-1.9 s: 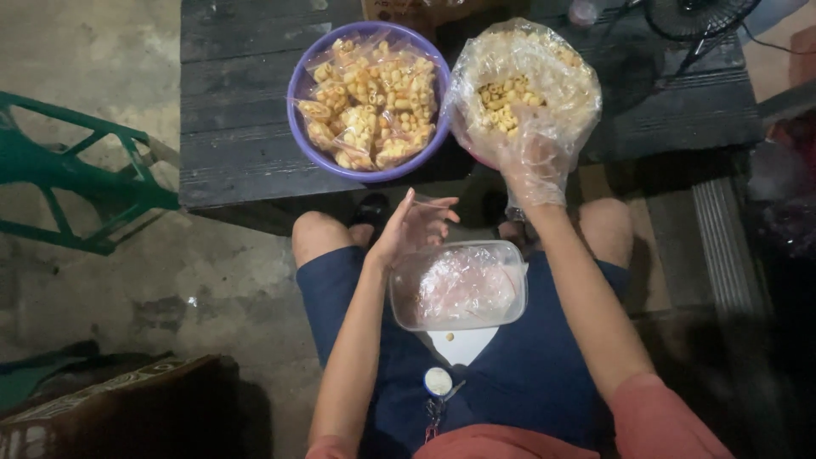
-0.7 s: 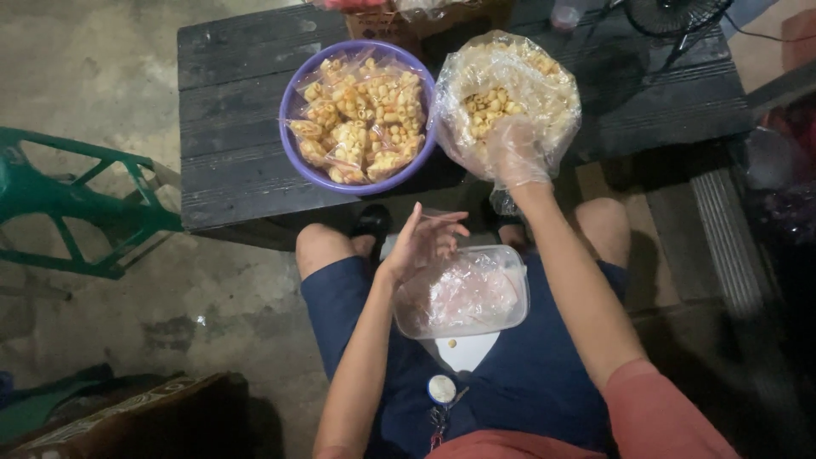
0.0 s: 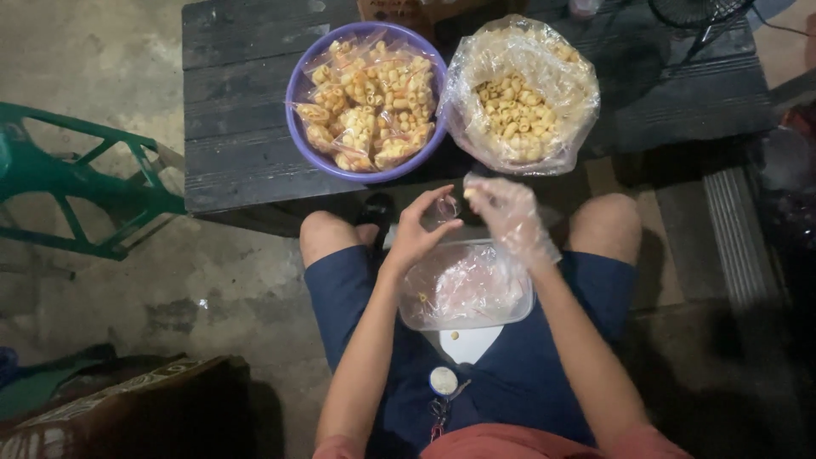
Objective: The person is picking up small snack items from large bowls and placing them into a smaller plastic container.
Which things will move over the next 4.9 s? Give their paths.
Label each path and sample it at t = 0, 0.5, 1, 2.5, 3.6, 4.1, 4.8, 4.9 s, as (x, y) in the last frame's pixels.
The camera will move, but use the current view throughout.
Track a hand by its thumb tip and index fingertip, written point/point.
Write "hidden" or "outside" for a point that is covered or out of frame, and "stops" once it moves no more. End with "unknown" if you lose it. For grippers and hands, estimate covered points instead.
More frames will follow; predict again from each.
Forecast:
small clear plastic bag: (442, 210) (444, 220) (426, 206) (438, 198) (442, 204) (449, 213) stops
handful of yellow snack pieces: (471, 193) (451, 223) (427, 218) hidden hidden hidden hidden hidden
handful of yellow snack pieces: hidden hidden hidden hidden (499, 119) (468, 208) (464, 216) (462, 214)
left hand: (464, 226)/(453, 184) (469, 236)/(461, 195) (400, 182)/(429, 170) (449, 205)/(443, 175) (460, 213)/(448, 178) (466, 229)/(461, 189) stops
right hand: (463, 195)/(465, 190) (451, 221)/(457, 211) (496, 129)/(500, 111) (473, 126)/(480, 100) (490, 121)/(492, 116) (460, 211)/(463, 203) (459, 204)/(467, 199) (457, 206)/(460, 202)

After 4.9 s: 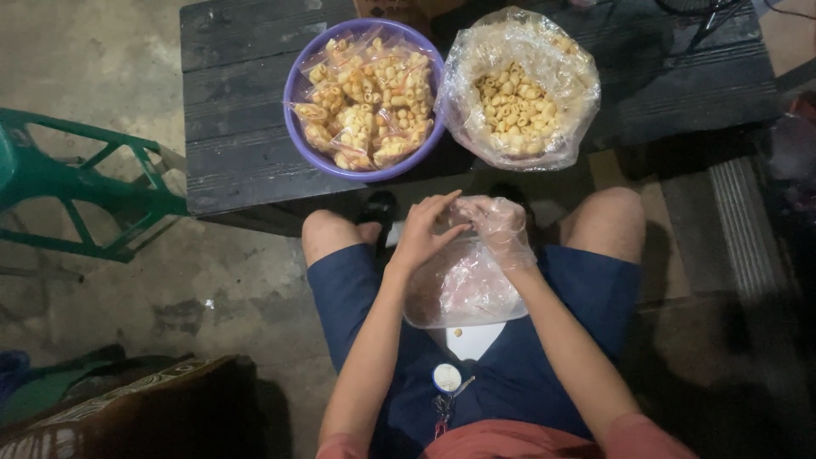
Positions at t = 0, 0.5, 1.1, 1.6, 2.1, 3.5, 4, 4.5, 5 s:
small clear plastic bag: (451, 215) (449, 200) (450, 199) (450, 201) (446, 203) (449, 213) (448, 215) (447, 230) (433, 215)
handful of yellow snack pieces: (463, 212) (447, 202) (446, 196) (447, 200) (440, 203) hidden hidden hidden hidden
left hand: (466, 228)/(462, 190) (462, 216)/(436, 169) (442, 197)/(445, 191) (442, 197)/(446, 197) (455, 215)/(447, 202) (452, 225)/(457, 202) (462, 222)/(459, 211) (438, 204)/(466, 212) (407, 180)/(457, 188)
right hand: (457, 203)/(460, 199) (469, 198)/(467, 200) (456, 207)/(468, 208) (457, 207)/(460, 198) (461, 210)/(463, 204) (466, 208)/(470, 204) (461, 215)/(470, 208) (460, 215)/(465, 212) (506, 124)/(507, 79)

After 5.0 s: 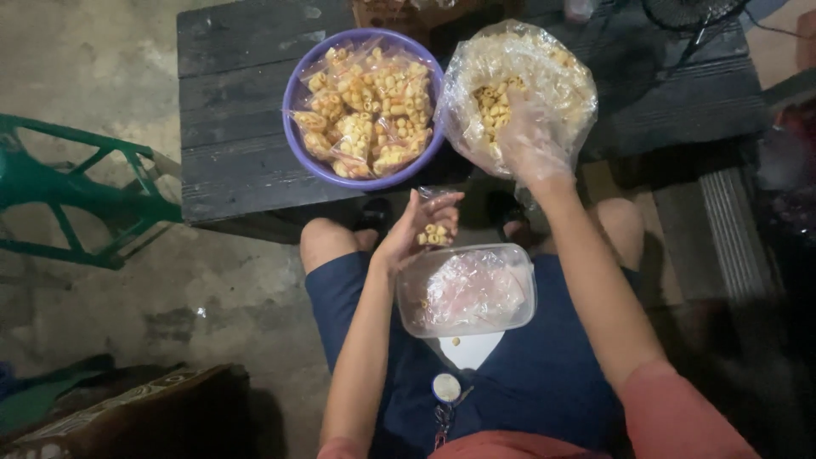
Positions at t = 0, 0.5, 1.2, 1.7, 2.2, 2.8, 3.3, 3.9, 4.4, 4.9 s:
small clear plastic bag: (435, 223) (432, 221) (439, 209) (443, 213) (448, 222) (449, 223) (451, 222) (451, 223) (447, 216) (455, 208)
handful of yellow snack pieces: hidden hidden (493, 111) (478, 186) (467, 217) (463, 219) (459, 223) (452, 223) hidden hidden
left hand: (409, 187)/(459, 196) (424, 194)/(445, 185) (458, 220)/(447, 189) (464, 225)/(451, 193) (471, 236)/(462, 203) (470, 237)/(464, 200) (467, 239)/(464, 201) (468, 236)/(464, 203) (463, 229)/(459, 190) (452, 224)/(447, 205)
right hand: (508, 134)/(509, 90) (473, 125)/(490, 106) (483, 113)/(492, 96) (469, 199)/(477, 183) (460, 220)/(462, 205) (465, 213)/(468, 197) (464, 214)/(461, 197) (473, 215)/(462, 187) (454, 224)/(462, 209) (475, 203)/(486, 193)

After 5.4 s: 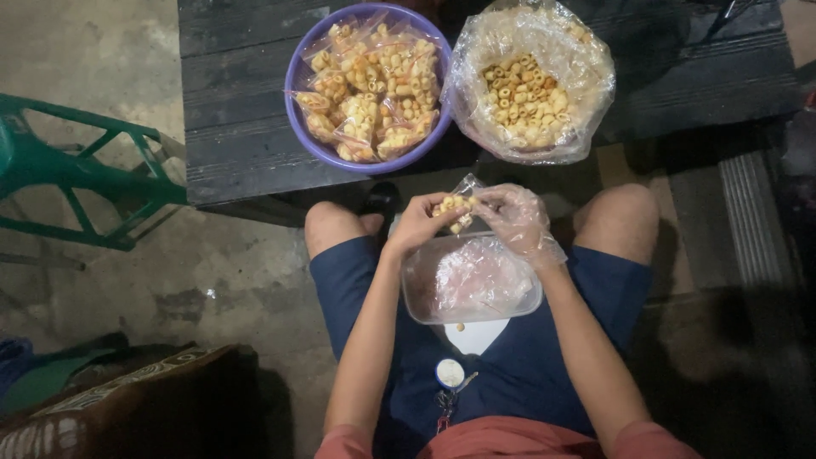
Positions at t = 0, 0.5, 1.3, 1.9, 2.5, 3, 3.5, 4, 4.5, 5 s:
small clear plastic bag: (459, 207) (457, 209) (456, 217) (461, 211) (458, 223) (438, 209) (437, 202) stops
left hand: (466, 211)/(465, 200) (469, 215)/(468, 201) (450, 199)/(468, 216) (451, 204)/(465, 204) (464, 212)/(478, 205) (420, 170)/(469, 185) (431, 170)/(454, 168) (435, 170)/(457, 171) (425, 164)/(457, 169) (432, 168)/(459, 170)
right hand: (469, 208)/(478, 197) (470, 205)/(478, 203) (471, 215)/(475, 213) (474, 213)/(477, 209) (463, 221)/(470, 194) (491, 160)/(488, 146) (512, 102)/(515, 72) (514, 109)/(497, 82) (495, 108)/(490, 89) (496, 111)/(496, 101)

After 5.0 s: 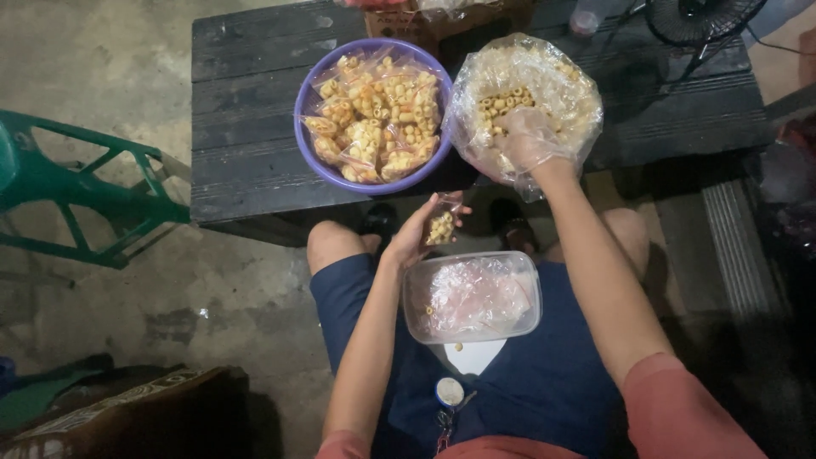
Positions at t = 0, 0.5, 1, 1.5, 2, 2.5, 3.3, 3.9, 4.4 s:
small clear plastic bag: (442, 223) (443, 220) (454, 224) (455, 227) (455, 227) (456, 227) (464, 232) (450, 236) (445, 217)
handful of yellow snack pieces: hidden (510, 121) (494, 212) (475, 216) (468, 224) (458, 226) hidden hidden hidden
left hand: (436, 191)/(461, 193) (439, 198)/(455, 190) (475, 235)/(470, 202) (475, 240)/(470, 206) (474, 236)/(468, 205) (476, 240)/(471, 203) (457, 216)/(467, 219) (453, 211)/(467, 223) (438, 194)/(461, 194)
right hand: (496, 139)/(495, 129) (500, 125)/(499, 111) (482, 216)/(488, 198) (472, 220)/(470, 205) (484, 228)/(466, 207) (469, 221)/(470, 219) (479, 219)/(480, 218) (465, 229)/(467, 225) (524, 159)/(513, 141)

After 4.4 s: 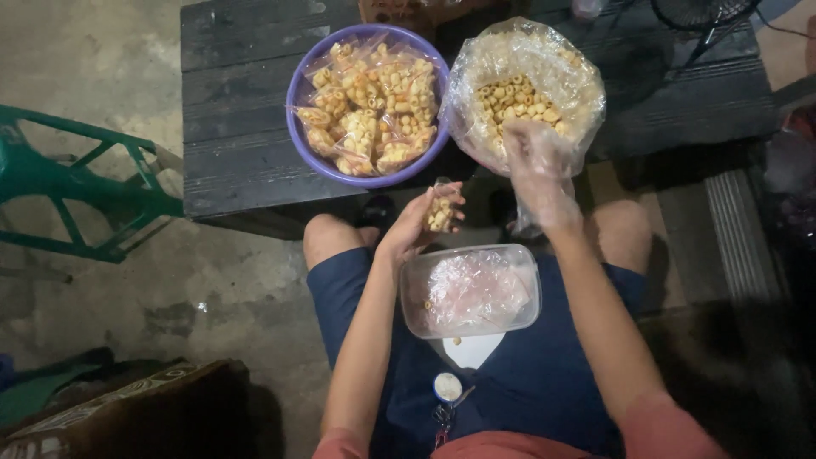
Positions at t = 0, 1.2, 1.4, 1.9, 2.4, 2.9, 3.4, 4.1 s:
small clear plastic bag: (441, 210) (440, 208) (443, 209) (440, 206) (440, 208) (452, 217) (450, 217) (458, 212)
handful of yellow snack pieces: hidden hidden hidden hidden (494, 125) (473, 214) (467, 213) (461, 209)
left hand: (434, 186)/(458, 187) (426, 183)/(454, 181) (440, 193)/(451, 180) (432, 186)/(449, 184) (430, 187)/(454, 186) (473, 235)/(469, 200) (470, 231)/(465, 195) (467, 221)/(462, 191)
right hand: (522, 150)/(511, 131) (493, 129)/(500, 120) (497, 135)/(501, 126) (498, 120)/(502, 121) (492, 124)/(487, 111) (466, 217)/(470, 202) (473, 221)/(465, 203) (472, 214)/(472, 209)

